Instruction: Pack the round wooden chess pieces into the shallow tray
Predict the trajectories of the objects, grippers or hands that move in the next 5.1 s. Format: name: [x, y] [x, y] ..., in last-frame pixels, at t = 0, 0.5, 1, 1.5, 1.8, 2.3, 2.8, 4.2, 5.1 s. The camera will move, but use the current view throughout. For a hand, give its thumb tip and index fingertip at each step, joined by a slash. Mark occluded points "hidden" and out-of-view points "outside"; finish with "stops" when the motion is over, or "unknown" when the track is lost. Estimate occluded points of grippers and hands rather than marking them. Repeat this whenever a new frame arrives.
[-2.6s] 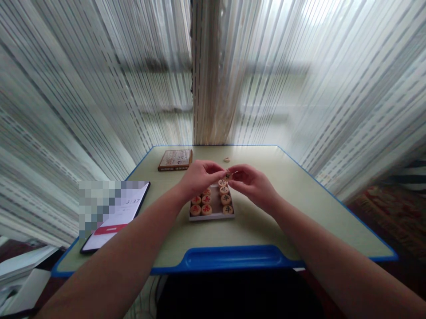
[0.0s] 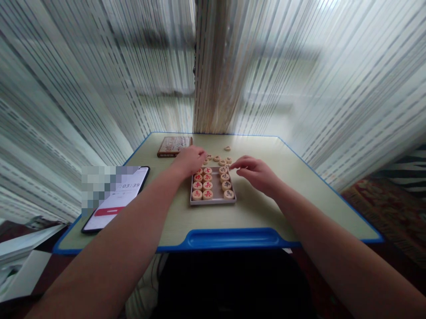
round wooden chess piece: [227, 148] [227, 148] [227, 148] [230, 152] [230, 156] hidden hidden hidden hidden
round wooden chess piece, dark marking: hidden hidden hidden [204, 156] [204, 156] [210, 157] [217, 151] [214, 164] [212, 168]
left hand: [207, 152]/[205, 158] [205, 148]/[207, 159] [204, 148]/[207, 158] [204, 148]/[208, 158] [205, 150]/[207, 158] [212, 156]/[210, 157] [217, 155]/[216, 150] [211, 164]/[212, 164] [206, 168]/[212, 167]
right hand: [239, 170]/[228, 169] [239, 169]/[230, 162] [243, 149]/[237, 143] [236, 153]/[227, 148] [232, 154]/[229, 153] [228, 151]/[226, 149] [219, 150]/[216, 147] [218, 169]/[214, 164] [216, 173]/[212, 170]

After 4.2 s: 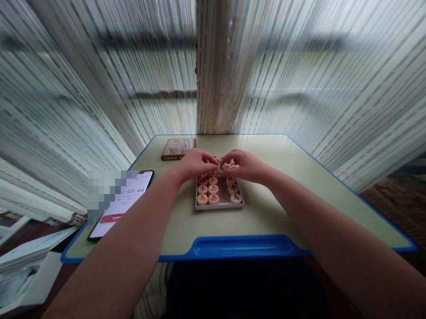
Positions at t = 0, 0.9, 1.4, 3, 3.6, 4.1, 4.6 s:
round wooden chess piece, dark marking: [219, 166] [217, 171] [220, 175] stops
left hand: [216, 166]/[217, 166] [211, 170]/[217, 169] [198, 160]/[209, 161] [216, 152]/[218, 162] [200, 162]/[210, 163] [201, 159]/[210, 159] [208, 156]/[212, 155]
right hand: [223, 171]/[220, 166] [222, 176]/[217, 173] [224, 175]/[218, 179] [224, 159]/[218, 158] [224, 157]/[220, 159] [226, 158]/[224, 158] [230, 148]/[230, 143]

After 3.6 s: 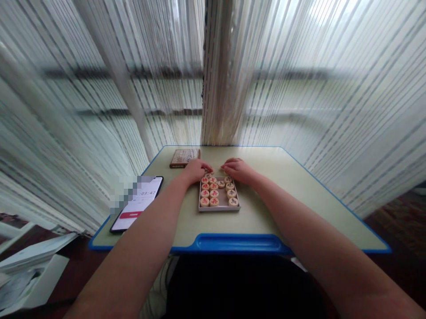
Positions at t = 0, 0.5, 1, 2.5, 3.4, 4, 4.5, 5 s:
round wooden chess piece, black character: [210, 171] [211, 170] [212, 167] [220, 174] [223, 180] stops
left hand: [203, 171]/[213, 171] [204, 167]/[212, 168] [210, 165]/[214, 164] [223, 175]/[220, 171] [225, 185]/[223, 178] [222, 184]/[224, 176] [224, 182]/[222, 175] [224, 182]/[220, 179]
right hand: [224, 167]/[221, 168] [226, 167]/[224, 167] [230, 159]/[230, 154] [231, 160]/[232, 161] [234, 157]/[235, 159] stops

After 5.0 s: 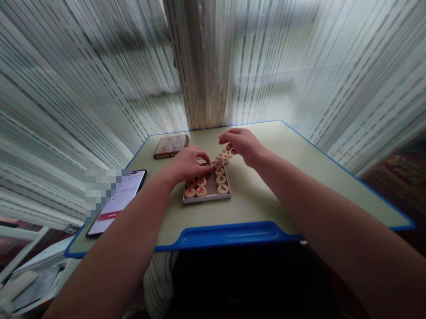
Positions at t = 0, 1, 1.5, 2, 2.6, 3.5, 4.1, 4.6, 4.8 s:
round wooden chess piece, black character: hidden [197, 158] [193, 158] [191, 154] [203, 145] [211, 169] [213, 174] [212, 178] [212, 178]
left hand: [212, 167]/[209, 165] [189, 159]/[199, 155] [189, 157]/[196, 156] [192, 155]/[194, 152] [205, 144]/[200, 144] [191, 148]/[197, 147] [193, 154]/[199, 155] stops
right hand: [221, 137]/[221, 140] [221, 140]/[221, 143] [218, 144]/[218, 147] [219, 147]/[217, 148] [207, 155]/[204, 147] [211, 170]/[210, 166] [214, 177]/[213, 170] [216, 173]/[213, 173] [216, 175]/[213, 177]

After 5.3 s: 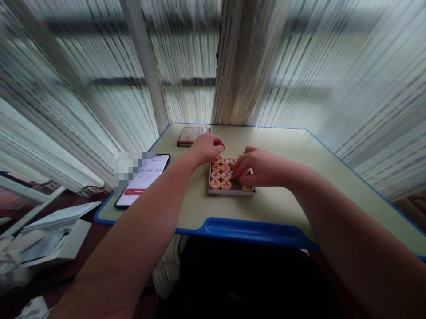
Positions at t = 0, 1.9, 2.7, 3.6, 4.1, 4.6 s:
right hand: [243, 177]/[234, 183] [238, 173]/[234, 177] [246, 176]/[239, 179] [252, 151]/[247, 149] [253, 153]/[249, 152] [258, 155]/[254, 154]

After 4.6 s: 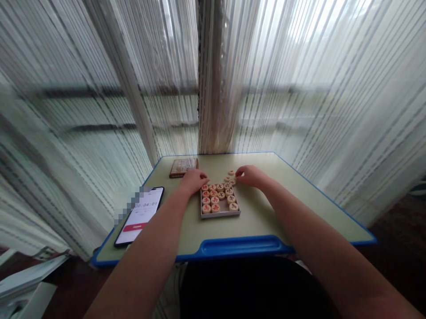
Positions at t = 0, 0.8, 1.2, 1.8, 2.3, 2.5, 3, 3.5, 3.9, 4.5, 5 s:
round wooden chess piece, black character: [237, 178] [222, 192] stops
small round wooden chess piece: hidden hidden hidden hidden hidden hidden hidden [205, 175] [205, 174] [218, 174] [223, 176]
left hand: [208, 178]/[207, 177] [206, 177]/[207, 175] [207, 177]/[207, 175] [206, 177]/[205, 174] [207, 177]/[206, 175] [207, 179]/[206, 176] [206, 179]/[206, 175] [207, 176]/[206, 173] [208, 174]/[208, 172] [223, 178]/[223, 172] [228, 180]/[227, 175]
right hand: [239, 178]/[236, 177] [222, 194]/[219, 191] [221, 195]/[219, 193] [221, 190]/[216, 190] [223, 196]/[212, 196] [222, 197]/[212, 196] [222, 194]/[213, 196] [222, 194]/[219, 194] [224, 194]/[219, 193] [224, 172]/[225, 177] [226, 173]/[228, 177]

